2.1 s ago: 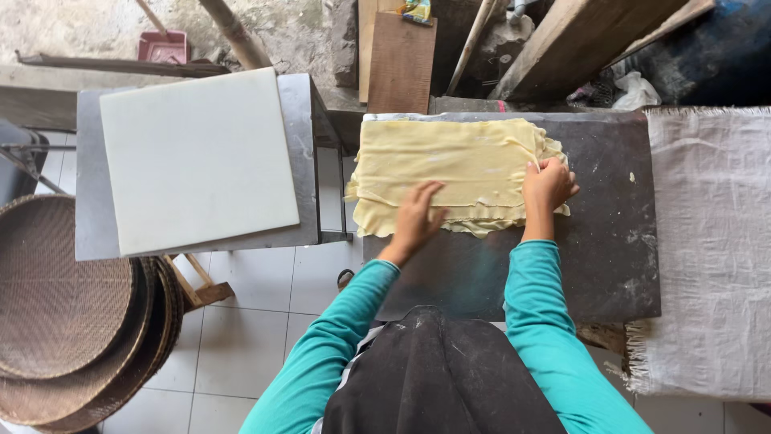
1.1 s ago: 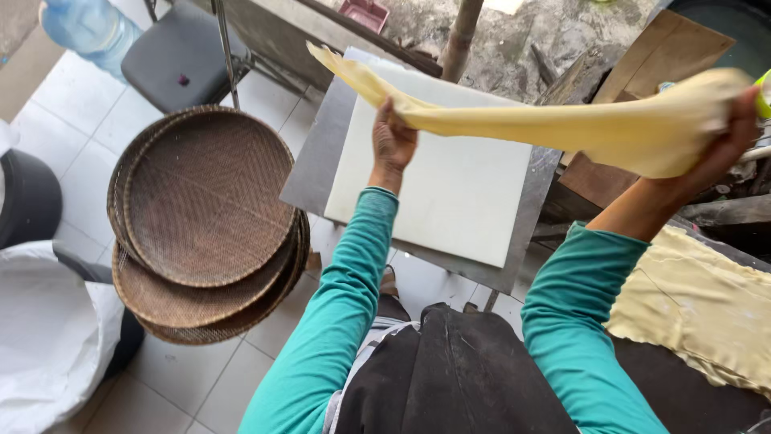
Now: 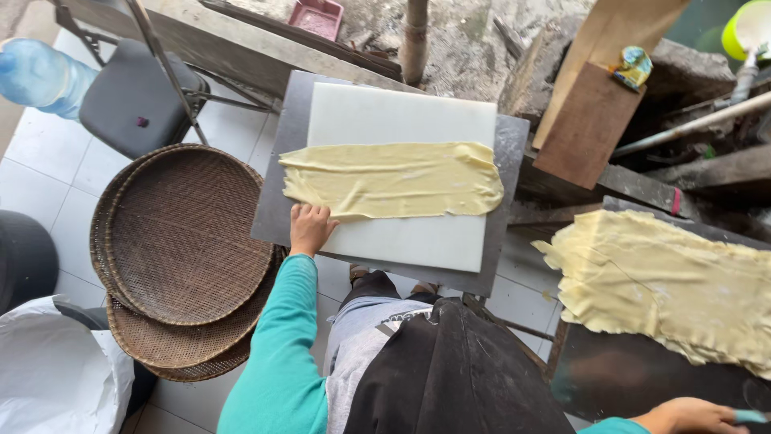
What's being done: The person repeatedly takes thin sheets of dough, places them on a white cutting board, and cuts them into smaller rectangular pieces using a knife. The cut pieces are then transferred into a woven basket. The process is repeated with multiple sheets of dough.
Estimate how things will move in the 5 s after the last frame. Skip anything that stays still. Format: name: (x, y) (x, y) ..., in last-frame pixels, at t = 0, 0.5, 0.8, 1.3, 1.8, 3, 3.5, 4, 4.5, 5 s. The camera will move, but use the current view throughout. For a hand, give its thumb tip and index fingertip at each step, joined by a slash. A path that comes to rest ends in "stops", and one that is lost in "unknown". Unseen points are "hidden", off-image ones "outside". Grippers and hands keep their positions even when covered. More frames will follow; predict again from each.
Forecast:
teal-handled knife: (749, 417) (403, 171) (403, 151) (404, 263) (433, 212) (376, 147) (401, 142) (422, 171) (407, 156) (357, 164)
thin dough sheet: (392, 181) (377, 170) (375, 162) (388, 159) (340, 174) (331, 184) (351, 182) (380, 179) (367, 166) (367, 166)
thin dough sheet: hidden hidden hidden hidden (461, 180) (601, 251) stops
left hand: (335, 224)/(325, 214) (328, 214)/(329, 197) (308, 205)/(303, 202) (403, 150)/(399, 135) (424, 150)/(421, 141) (360, 218)/(363, 213) (358, 229)/(356, 216) (346, 202)/(335, 179) (342, 204)/(325, 167) (342, 191)/(339, 143)
right hand: (724, 375)/(720, 384) (403, 171)/(404, 175) (397, 162)/(407, 154) (394, 258)/(404, 249) (413, 196)/(433, 200) (378, 158)/(386, 149) (393, 155)/(407, 153) (423, 175)/(427, 168) (396, 163)/(404, 151) (364, 169)/(361, 167)

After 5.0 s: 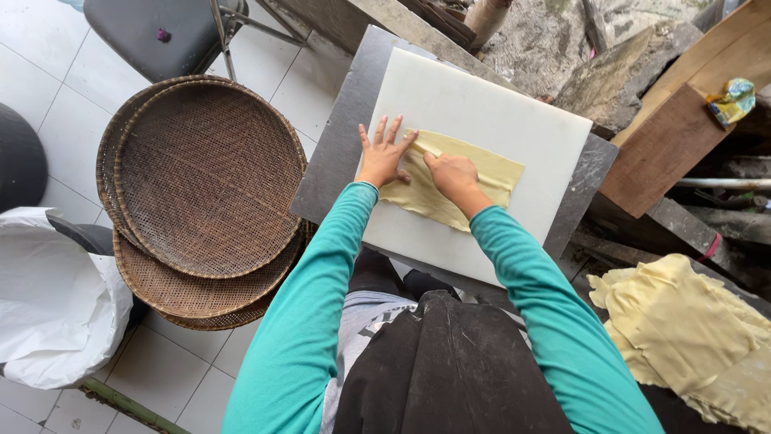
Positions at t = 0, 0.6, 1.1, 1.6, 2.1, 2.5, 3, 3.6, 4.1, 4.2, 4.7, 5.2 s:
white cutting board: (470, 171) (470, 171) (470, 171) (470, 171) (470, 171) (482, 170) (452, 198) (297, 206) (318, 235) (346, 227) (474, 187) (483, 188)
teal-handled knife: (428, 157) (443, 184) (535, 238) (448, 178) (499, 165) (547, 279) (561, 256) (382, 122) (408, 165) (484, 216) (561, 268) outside
thin dough sheet: (453, 181) (453, 181) (453, 181) (453, 181) (453, 181) (475, 182) (445, 207) (292, 205) (215, 197) stops
thin dough sheet: (670, 319) (670, 319) (670, 319) (670, 319) (670, 319) (670, 319) (670, 319) (670, 319) (670, 319) (670, 319) (670, 319) (699, 328)
left hand: (408, 184)/(417, 132) (383, 197)/(414, 143) (399, 192)/(414, 136) (442, 160)/(449, 133) (480, 181)/(489, 153) (399, 179)/(376, 158) (350, 233)/(343, 237) (233, 312)/(245, 310) (246, 335)/(256, 333) (256, 319)/(257, 315) (364, 208)/(358, 207) (567, 306)/(573, 292)
right hand: (438, 167)/(434, 163) (455, 194)/(445, 188) (536, 241)/(538, 234) (437, 205)/(454, 174) (490, 189)/(504, 167) (528, 274)/(550, 272) (541, 265)/(545, 268) (380, 149)/(387, 152) (404, 193)/(410, 192) (468, 235)/(471, 229) (558, 286)/(565, 286) (745, 389)/(752, 405)

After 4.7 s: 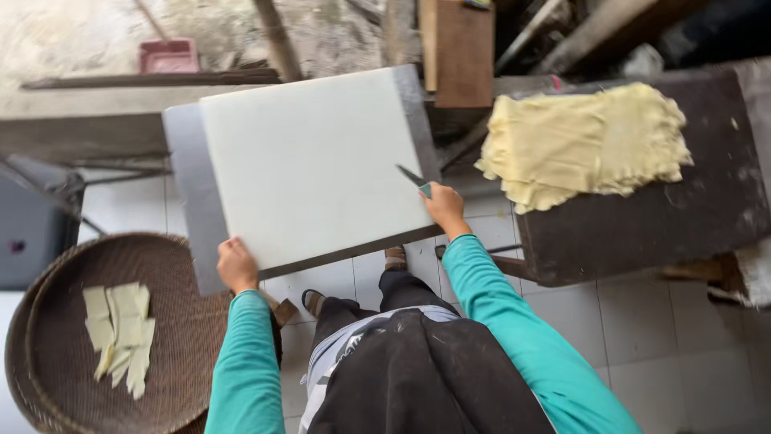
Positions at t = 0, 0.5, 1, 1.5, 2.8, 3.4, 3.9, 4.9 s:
white cutting board: (316, 169) (322, 165) (322, 165) (322, 165) (322, 165) (322, 165) (322, 165) (333, 153)
teal-handled knife: (420, 183) (609, 163) (579, 116) (414, 66) (317, 165) (372, 159) (332, 220) (436, 178)
thin dough sheet: (548, 145) (548, 159) (538, 162) (329, 102) (279, 131) (279, 131) (279, 131) (334, 154)
left hand: (235, 240)/(234, 245) (423, 200)/(417, 187) (474, 188)/(497, 216) (288, 147)/(280, 143) (275, 201)/(274, 146) (289, 170)/(275, 131) (301, 153)/(293, 127) (262, 201)/(236, 200)
right hand: (428, 197)/(435, 195) (588, 174)/(602, 181) (555, 134)/(565, 140) (393, 88)/(398, 84) (325, 170)/(317, 166) (382, 173)/(380, 155) (337, 247)/(334, 216) (427, 185)/(435, 177)

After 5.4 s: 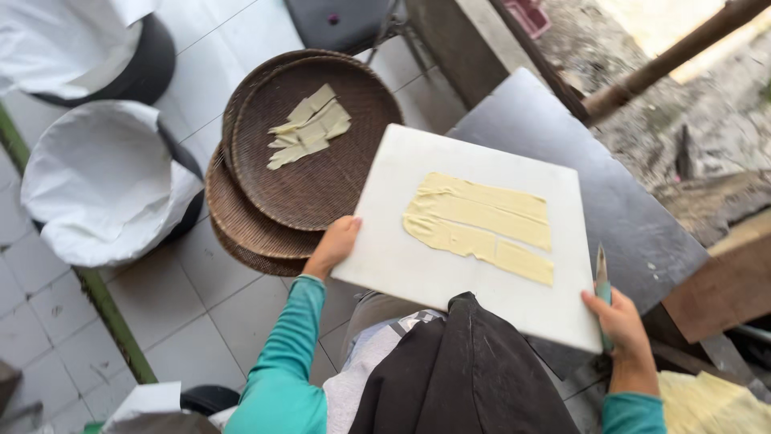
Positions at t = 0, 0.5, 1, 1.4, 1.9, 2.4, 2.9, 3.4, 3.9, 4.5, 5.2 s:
white cutting board: (472, 231) (351, 201) (451, 219) (559, 231) (581, 244) stops
teal-handled knife: (602, 283) (433, 133) (562, 306) (609, 355) outside outside (603, 294) (630, 338) (662, 324) (608, 262) (567, 322)
thin dough sheet: (482, 224) (314, 134) stops
thin dough sheet: hidden hidden hidden hidden outside outside (616, 307) (576, 269) (576, 273) (551, 235) (551, 235)
narrow dough scrap: hidden hidden hidden hidden hidden hidden hidden hidden hidden (625, 288) (622, 206)
left hand: (358, 219)/(360, 225) (267, 254)/(274, 260) (337, 209)/(338, 207) (457, 185)/(453, 174) outside outside (601, 245)/(622, 271) (534, 217)/(526, 196) (548, 224)/(548, 215) (588, 236)/(629, 240) (592, 197)/(594, 196)
right hand: (584, 292)/(582, 287) (425, 149)/(433, 151) (548, 298)/(553, 291) (605, 354)/(611, 358) outside outside (597, 301)/(600, 293) (623, 326)/(634, 334) (639, 322)/(641, 321) (596, 271)/(612, 262) (559, 327)/(564, 322)

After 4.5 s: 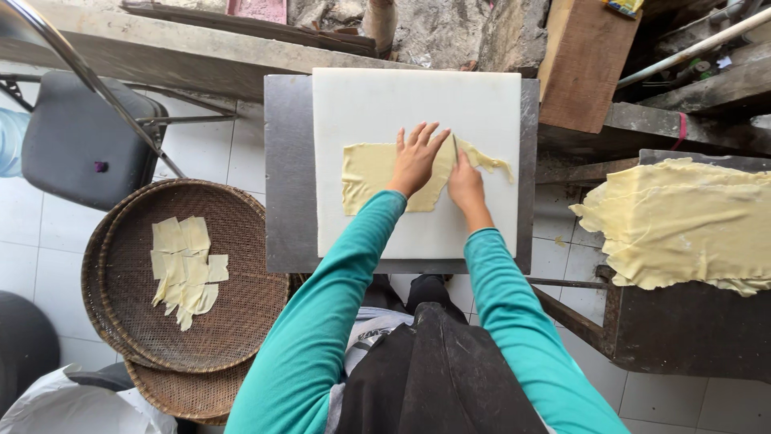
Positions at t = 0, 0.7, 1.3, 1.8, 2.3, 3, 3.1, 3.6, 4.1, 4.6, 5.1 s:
white cutting board: (417, 163) (417, 163) (417, 163) (417, 163) (417, 163) (417, 163) (417, 163) (417, 163) (425, 172) (345, 268) (272, 309)
teal-handled knife: (457, 153) (466, 229) (353, 182) (483, 190) (373, 156) (409, 219) (414, 235) (430, 246) (527, 218) (435, 166) (262, 205)
thin dough sheet: (398, 176) (398, 176) (398, 176) (398, 176) (398, 176) (398, 176) (398, 176) (398, 176) (407, 181) (329, 267) (205, 300)
narrow dough scrap: (484, 159) (403, 124) hidden hidden hidden hidden hidden hidden hidden hidden hidden
left hand: (422, 154)/(446, 130) (380, 138)/(381, 135) (316, 223)/(295, 186) (352, 208)/(353, 159) (361, 176)/(355, 151) (399, 172)/(394, 146) (403, 173)/(398, 147) (424, 178)/(421, 152) (341, 231)/(326, 230) (283, 394)/(294, 387) (278, 419)/(284, 413)
right hand: (455, 168)/(460, 150) (464, 238)/(466, 230) (364, 183)/(362, 183) (495, 198)/(488, 191) (369, 183)/(380, 155) (409, 254)/(414, 223) (414, 254)/(417, 226) (425, 279)/(434, 246) (519, 219)/(529, 213) (435, 188)/(443, 189) (264, 222)/(280, 217)

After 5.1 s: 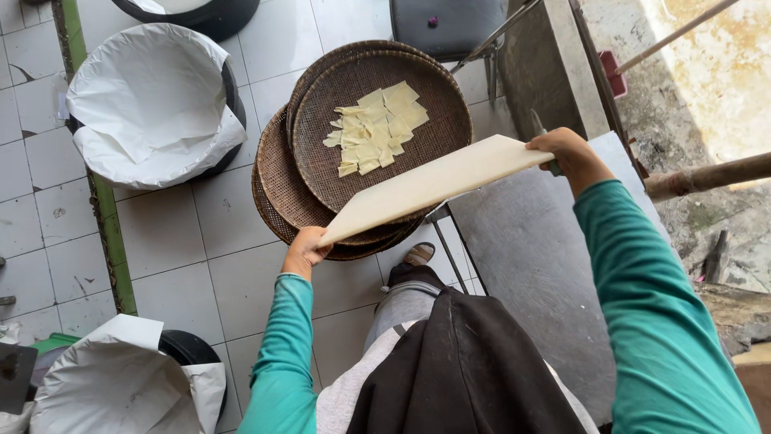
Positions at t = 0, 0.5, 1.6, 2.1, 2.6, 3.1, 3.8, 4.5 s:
white cutting board: (431, 183) (541, 234) (614, 297) stops
teal-handled knife: (545, 139) (600, 361) outside outside outside outside (645, 355) (735, 371)
thin dough sheet: hidden hidden outside outside outside outside (607, 274) (628, 287)
left hand: (327, 228)/(332, 231) (439, 187)/(431, 191) outside outside outside outside (551, 209)/(555, 204) (571, 214)/(578, 204)
right hand: (528, 146)/(534, 158) (602, 347)/(597, 353) outside outside outside outside (625, 342)/(649, 367) (707, 360)/(739, 370)

